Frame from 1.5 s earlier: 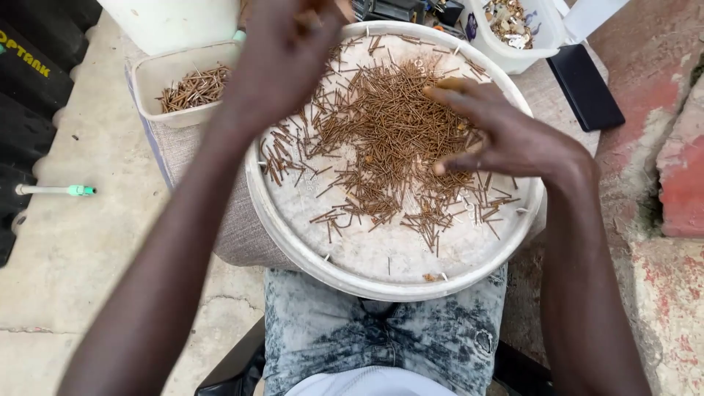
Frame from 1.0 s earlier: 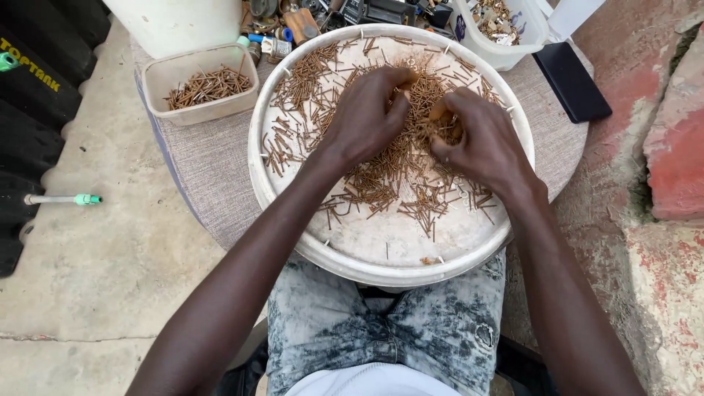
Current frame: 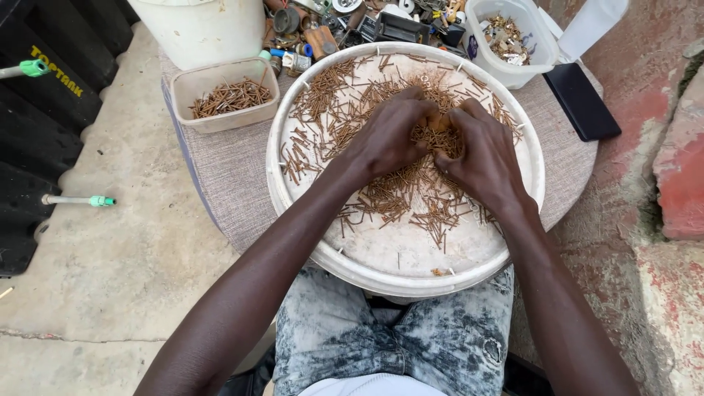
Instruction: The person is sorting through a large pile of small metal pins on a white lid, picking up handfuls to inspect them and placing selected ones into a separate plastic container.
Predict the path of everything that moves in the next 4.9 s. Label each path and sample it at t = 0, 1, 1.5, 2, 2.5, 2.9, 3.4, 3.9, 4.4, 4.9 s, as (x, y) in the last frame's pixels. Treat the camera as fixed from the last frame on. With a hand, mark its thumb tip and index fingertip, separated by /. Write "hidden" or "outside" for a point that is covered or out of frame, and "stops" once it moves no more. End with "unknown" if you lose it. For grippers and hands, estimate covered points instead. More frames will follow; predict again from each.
handful of rusty pins: (438, 134) (426, 125) (448, 109) (419, 109) (409, 99) (411, 99) (414, 93) (416, 90) (412, 107) (409, 93)
left hand: (422, 144)/(431, 132) (398, 125)/(417, 103) (393, 92)/(420, 78) (407, 86)/(411, 81) (398, 73)/(422, 67) (396, 74)/(422, 69) (403, 59)/(440, 46) (400, 52)/(435, 32) (383, 84)/(408, 75) (386, 58)/(398, 65)
right hand: (436, 153)/(439, 132) (436, 153)/(431, 126) (457, 117)/(459, 93) (448, 87)/(444, 80) (423, 89)/(415, 75) (435, 61)/(428, 60) (431, 88)/(427, 65) (439, 64)/(433, 41) (409, 67)/(407, 68) (390, 63)/(393, 62)

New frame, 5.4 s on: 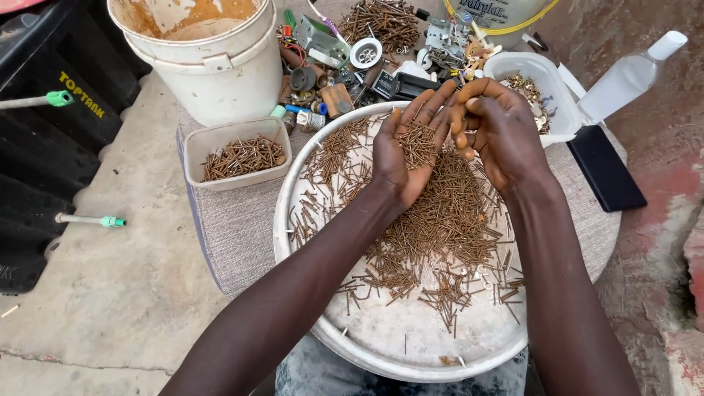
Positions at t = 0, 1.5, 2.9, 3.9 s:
handful of rusty pins: (417, 145) (419, 143) (405, 130) (340, 128)
left hand: (395, 112)/(427, 92) (404, 112)/(435, 90) (384, 103)/(418, 73) (306, 104)/(340, 52)
right hand: (470, 104)/(459, 99) (438, 128)/(435, 115) (482, 83)/(460, 91) (421, 133)/(416, 128)

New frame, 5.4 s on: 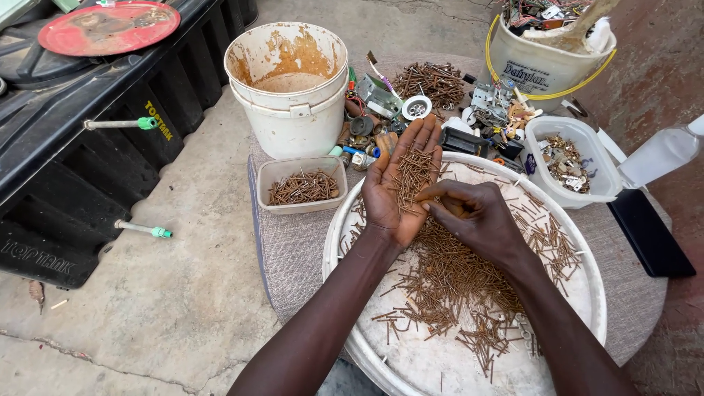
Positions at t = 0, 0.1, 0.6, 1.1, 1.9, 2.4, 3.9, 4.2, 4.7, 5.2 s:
handful of rusty pins: (411, 176) (412, 176) (416, 181) (410, 180) (273, 73) (244, 45) hidden hidden hidden hidden
left hand: (387, 151)/(420, 117) (387, 151)/(421, 118) (393, 152)/(426, 119) (388, 153)/(420, 120) (228, 50)/outside (193, 21)/outside (316, 51)/(320, 28) (283, 57)/(295, 51) (335, 201)/(354, 180) (357, 236)/(362, 180)
right hand: (430, 209)/(420, 197) (430, 213)/(418, 199) (442, 190)/(432, 170) (438, 200)/(421, 176) (454, 186)/(435, 171) (457, 188)/(435, 175) (419, 188)/(427, 208) (332, 165)/(321, 168) (444, 199)/(423, 171) (399, 227)/(392, 209)

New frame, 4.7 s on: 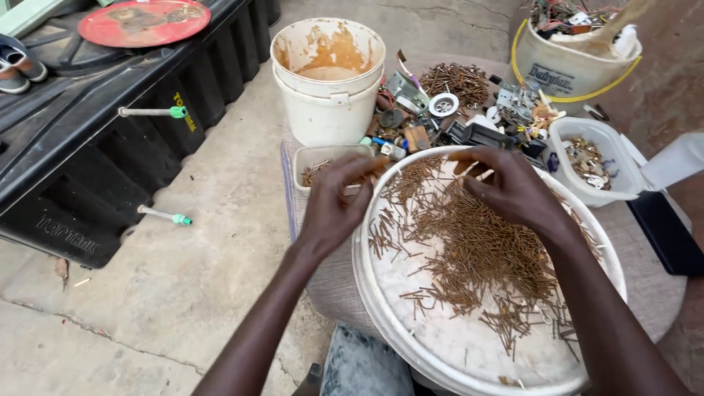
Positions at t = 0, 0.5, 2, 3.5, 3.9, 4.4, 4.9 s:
handful of rusty pins: hidden (419, 207) (447, 198) (408, 219) (404, 216) (394, 220) (397, 246)
left hand: (367, 179)/(387, 158) (386, 213)/(393, 161) (384, 193)/(413, 176) (388, 193)/(418, 168) (376, 192)/(410, 166) (364, 193)/(401, 168) (362, 226)/(397, 199)
right hand: (468, 182)/(449, 156) (421, 210)/(415, 194) (427, 206)/(419, 194) (426, 223)/(412, 209) (429, 203)/(411, 199) (405, 228)/(405, 229) (381, 165)/(378, 179)

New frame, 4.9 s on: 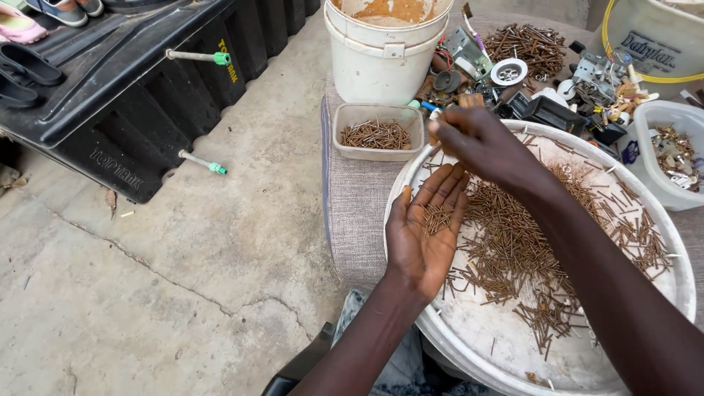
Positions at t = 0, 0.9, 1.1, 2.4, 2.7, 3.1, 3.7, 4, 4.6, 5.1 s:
handful of rusty pins: (437, 218) (394, 205) (409, 203) (428, 197) (427, 197) (428, 199) (432, 201) (429, 201) (441, 204) (440, 207)
left hand: (402, 191)/(444, 168) (362, 188)/(389, 150) (379, 179)/(410, 147) (427, 171)/(453, 153) (428, 172)/(454, 154) (428, 173)/(454, 156) (429, 170)/(455, 159) (425, 171)/(455, 162) (444, 174)/(470, 167) (444, 178)/(468, 170)
right hand: (434, 128)/(427, 143) (478, 216)/(471, 191) (517, 209)/(512, 183) (535, 208)/(520, 200) (534, 214)/(521, 204) (532, 204)/(525, 198) (404, 101)/(408, 107) (401, 103)/(410, 104) outside outside

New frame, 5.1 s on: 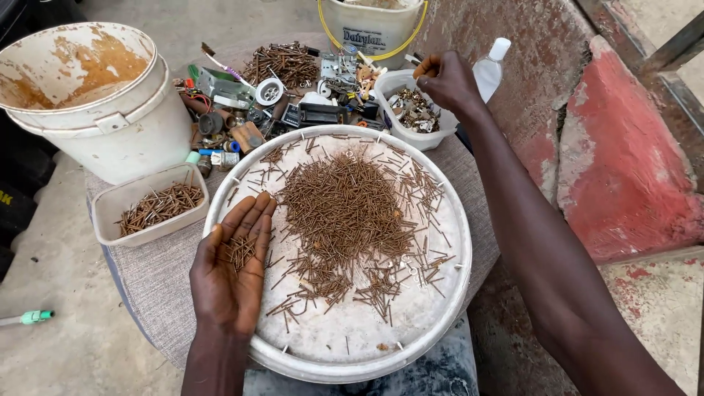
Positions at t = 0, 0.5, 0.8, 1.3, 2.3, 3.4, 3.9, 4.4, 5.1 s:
handful of rusty pins: (239, 252) (316, 148) (305, 133) (307, 134) (289, 128) (323, 146) (311, 139) (310, 135) (290, 127)
left hand: (221, 226)/(250, 203) (299, 120)/(333, 112) (295, 108)/(325, 99) (288, 108)/(322, 99) (261, 102)/(298, 90) (303, 126)/(336, 117) (297, 112)/(324, 93) (290, 109)/(320, 89) (272, 98)/(302, 83)
right hand: (422, 85)/(418, 79) (380, 180)/(370, 167) (361, 193)/(355, 173) (370, 162)/(359, 152) (347, 193)/(331, 157) (321, 129)/(311, 119) (322, 133)/(315, 130) (322, 124)/(312, 121) (334, 134)/(333, 133)

